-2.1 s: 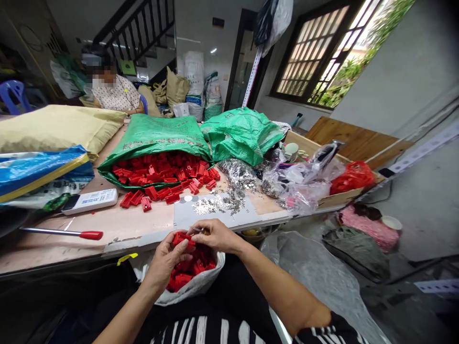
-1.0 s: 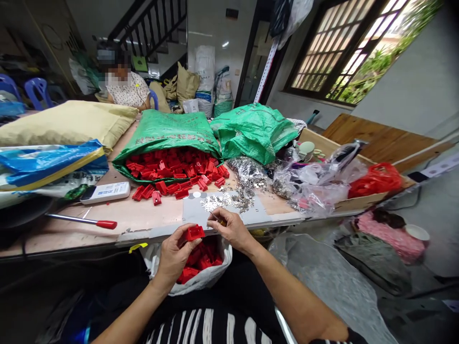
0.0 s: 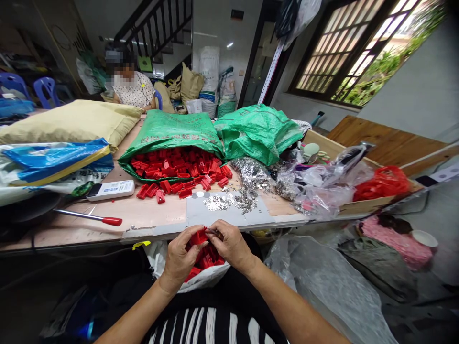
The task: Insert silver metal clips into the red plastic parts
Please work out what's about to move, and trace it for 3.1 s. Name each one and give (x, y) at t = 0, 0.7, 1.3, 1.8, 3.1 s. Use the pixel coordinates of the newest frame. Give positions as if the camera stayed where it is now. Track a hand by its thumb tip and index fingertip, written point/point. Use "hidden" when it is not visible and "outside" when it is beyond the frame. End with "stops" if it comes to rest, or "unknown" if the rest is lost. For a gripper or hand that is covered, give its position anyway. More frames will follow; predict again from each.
left hand: (203, 240)/(204, 228) (205, 242)/(206, 229) (206, 246)/(208, 234) (207, 249)/(209, 235) (200, 234)/(197, 226)
right hand: (209, 234)/(208, 237) (208, 234)/(214, 232) (211, 240)/(215, 234) (213, 244)/(212, 237) (213, 203)/(213, 205)

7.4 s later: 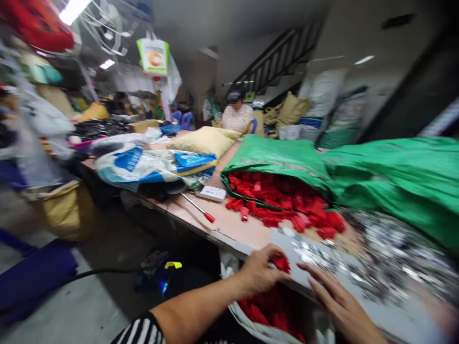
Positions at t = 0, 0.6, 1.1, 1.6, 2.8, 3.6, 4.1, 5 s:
red plastic part: (280, 263) (277, 266) (280, 267) (279, 269) (287, 280) (296, 296) hidden hidden
left hand: (295, 282)/(290, 261) (280, 276)/(287, 263) (280, 275)/(291, 264) (275, 274)/(290, 268) (284, 272)/(289, 273) (292, 285)/(290, 286) (279, 262)/(274, 261) (259, 230)/(257, 223)
right hand: (307, 280)/(298, 269) (300, 288)/(292, 283) (298, 289)/(289, 283) (295, 285)/(288, 282) (305, 291)/(292, 280) (309, 289)/(296, 294) (347, 287)/(342, 281) (344, 272)/(343, 272)

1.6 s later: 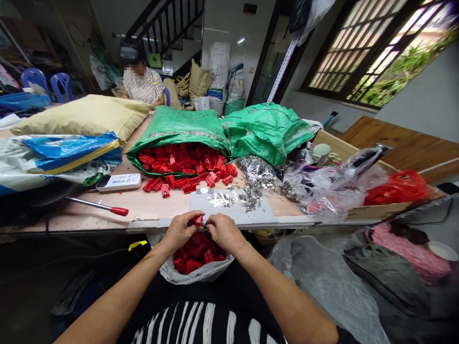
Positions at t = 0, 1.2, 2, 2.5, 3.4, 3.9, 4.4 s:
red plastic part: (197, 220) (200, 225) (206, 233) hidden hidden hidden hidden
red plastic part: hidden hidden hidden hidden (172, 193) (197, 218) (203, 226)
thin metal pick with yellow handle: hidden (211, 224) hidden hidden hidden (221, 210) (214, 215)
silver metal clip: hidden hidden hidden hidden (234, 198) (209, 209) (208, 218)
left hand: (195, 226)/(204, 214) (198, 221)/(201, 220) (202, 227)/(201, 229) (193, 216)/(191, 216) (177, 196)/(174, 192) (193, 214)/(196, 208) (202, 221)/(203, 216)
right hand: (209, 224)/(205, 225) (210, 226)/(203, 223) (213, 223)/(208, 231) (237, 207)/(235, 205) (235, 199)/(235, 199) (212, 211)/(211, 209) (211, 218)/(205, 216)

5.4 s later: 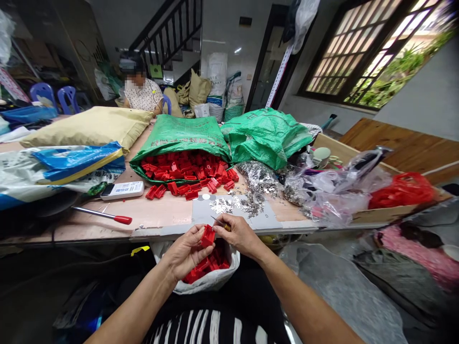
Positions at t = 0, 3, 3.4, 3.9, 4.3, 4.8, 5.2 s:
red plastic part: (207, 236) (217, 234) (218, 234) (215, 233) (211, 231) (199, 228) (200, 228)
left hand: (206, 231)/(206, 227) (227, 241)/(224, 226) (225, 244)/(221, 227) (225, 240)/(219, 227) (217, 234)/(212, 221) (204, 232)/(200, 221) (204, 233)/(201, 223)

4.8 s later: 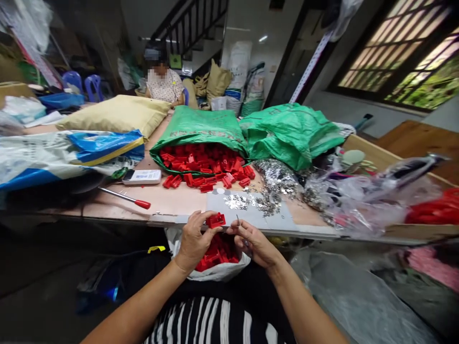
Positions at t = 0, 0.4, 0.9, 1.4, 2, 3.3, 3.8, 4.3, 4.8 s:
red plastic part: (216, 221) (217, 221) (216, 220) (211, 219) (213, 220) (218, 223) (215, 220) (218, 215) (223, 212)
thin metal pick with yellow handle: (239, 223) (240, 224) (256, 218) hidden hidden (234, 219) (235, 219) (229, 228) (234, 227)
left hand: (220, 225)/(217, 214) (220, 226)/(218, 217) (214, 218)/(211, 215) (208, 216)/(213, 220) (209, 216)/(214, 219) (221, 228)/(219, 213) (219, 224)/(216, 209) (223, 219)/(220, 205) (230, 216)/(227, 201)
right hand: (237, 226)/(233, 225) (237, 228)/(234, 227) (250, 217)/(249, 220) (247, 206)/(249, 207) (250, 205)/(247, 204) (224, 222)/(226, 220) (230, 220)/(229, 222) (222, 232)/(216, 224) (226, 227)/(223, 223)

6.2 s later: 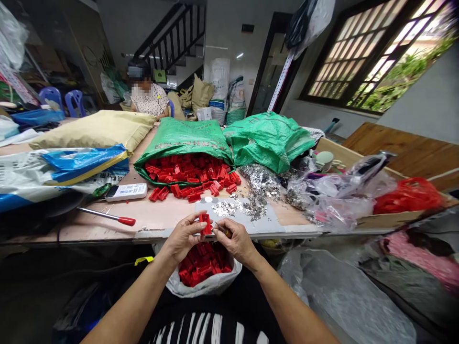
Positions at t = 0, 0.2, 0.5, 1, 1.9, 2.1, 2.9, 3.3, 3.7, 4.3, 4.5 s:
red plastic part: (206, 224) (206, 224) (207, 225) (208, 226) (204, 224) (204, 224) (203, 227) (207, 233) (207, 235) (205, 240) hidden
left hand: (207, 223)/(208, 212) (207, 224)/(207, 211) (210, 225)/(208, 211) (210, 228)/(209, 211) (207, 231)/(210, 218) (207, 231)/(210, 218) (209, 226)/(204, 220) (204, 226)/(208, 227) (203, 229)/(208, 229) (201, 233)/(204, 234) (204, 241)/(203, 244)
right hand: (215, 230)/(216, 233) (215, 231)/(216, 233) (216, 235)/(212, 236) (214, 235)/(215, 228) (218, 232)/(212, 230) (217, 232)/(212, 232) (220, 235)/(214, 227) (215, 238)/(207, 227) (216, 240)/(208, 230) (213, 232)/(207, 240) (213, 230)/(206, 236)

